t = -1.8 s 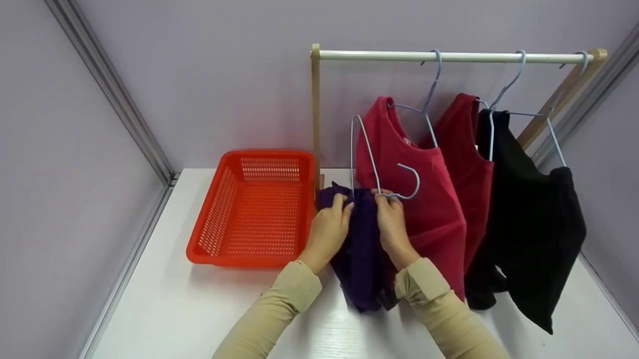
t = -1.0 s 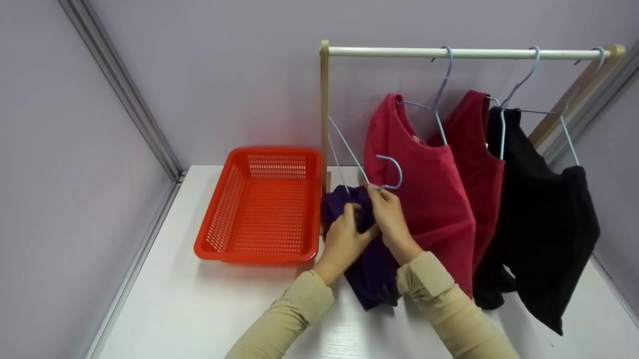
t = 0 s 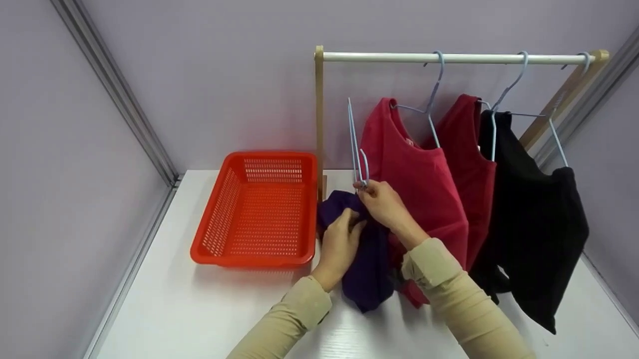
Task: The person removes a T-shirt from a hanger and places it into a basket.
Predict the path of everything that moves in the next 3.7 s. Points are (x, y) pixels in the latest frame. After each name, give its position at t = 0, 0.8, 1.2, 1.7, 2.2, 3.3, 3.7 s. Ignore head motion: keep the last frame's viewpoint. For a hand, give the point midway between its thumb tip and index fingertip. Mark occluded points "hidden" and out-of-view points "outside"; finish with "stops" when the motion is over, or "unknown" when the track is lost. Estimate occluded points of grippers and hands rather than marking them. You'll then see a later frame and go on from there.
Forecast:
light blue hanger: (359, 177) (362, 170) (367, 142) (373, 130) (377, 142) (373, 157) (373, 158)
left hand: (363, 217) (362, 213) (363, 221) (356, 230) (348, 242) (349, 248) (344, 247)
right hand: (358, 187) (361, 174) (364, 151) (371, 128) (375, 111) (366, 122) (366, 126)

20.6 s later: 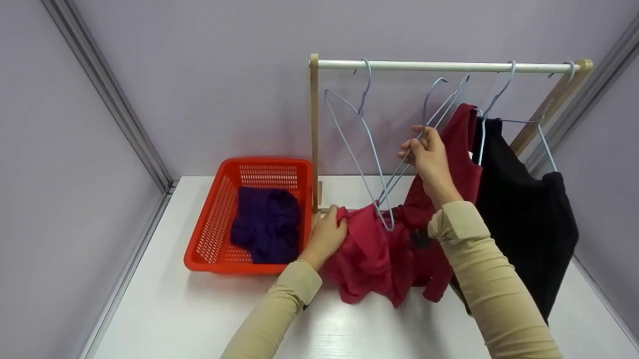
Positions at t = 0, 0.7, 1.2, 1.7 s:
light blue hanger: (419, 146) (410, 149) (406, 151) (413, 160)
left hand: (344, 216) (350, 249) (351, 260) (348, 242)

